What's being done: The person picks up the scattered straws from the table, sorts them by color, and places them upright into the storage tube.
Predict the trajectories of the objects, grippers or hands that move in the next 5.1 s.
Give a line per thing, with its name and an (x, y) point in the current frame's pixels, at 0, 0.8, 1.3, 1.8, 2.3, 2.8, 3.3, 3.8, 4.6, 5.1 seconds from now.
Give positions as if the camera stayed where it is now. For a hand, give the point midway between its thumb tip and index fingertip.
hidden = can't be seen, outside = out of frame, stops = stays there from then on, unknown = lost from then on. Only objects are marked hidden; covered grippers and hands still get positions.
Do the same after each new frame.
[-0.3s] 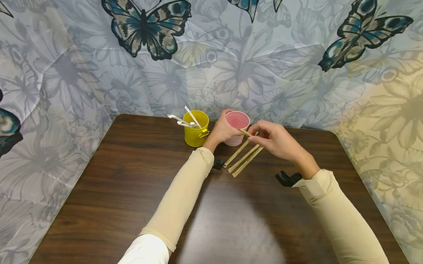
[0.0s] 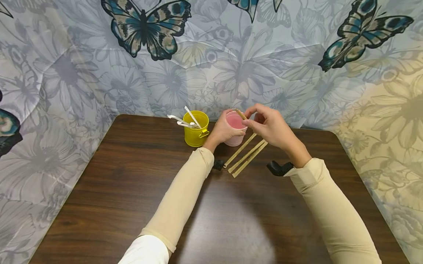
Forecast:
brown paper-wrapped straw: (249, 126) (234, 120) (231, 121) (226, 122) stops
brown paper-wrapped straw: (251, 158) (251, 158) (251, 158) (251, 158) (251, 158) (251, 158) (253, 161) (260, 167) (260, 154) (258, 129)
right hand: (249, 122) (235, 114) (234, 118) (241, 127) (251, 158) (251, 166) (251, 169) (251, 170) (255, 152) (257, 122)

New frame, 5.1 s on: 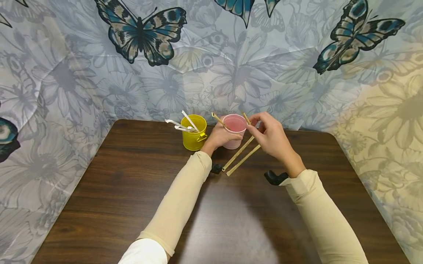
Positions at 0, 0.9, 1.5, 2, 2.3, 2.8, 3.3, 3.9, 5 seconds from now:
brown paper-wrapped straw: (254, 131) (230, 117) (226, 124) stops
brown paper-wrapped straw: (246, 157) (246, 157) (246, 157) (246, 157) (246, 157) (246, 157) (248, 158) (255, 164) (249, 133)
right hand: (254, 125) (232, 113) (231, 115) (243, 128) (249, 143) (246, 162) (243, 167) (245, 168) (249, 128)

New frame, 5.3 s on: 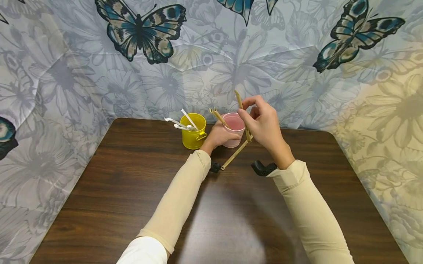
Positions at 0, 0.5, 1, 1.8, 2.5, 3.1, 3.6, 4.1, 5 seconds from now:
brown paper-wrapped straw: (243, 117) (234, 112) (228, 121) (224, 122) stops
brown paper-wrapped straw: (239, 151) (239, 151) (239, 151) (239, 151) (239, 151) (240, 152) (248, 161) (255, 161) (256, 134)
right hand: (247, 108) (235, 106) (229, 115) (241, 130) (239, 157) (237, 162) (240, 167) (244, 162) (255, 129)

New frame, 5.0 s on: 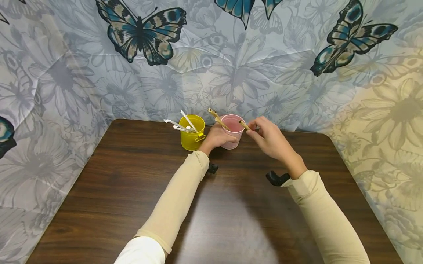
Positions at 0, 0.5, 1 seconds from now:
brown paper-wrapped straw: (254, 135) (246, 116) (228, 122)
right hand: (254, 131) (243, 110) (229, 114)

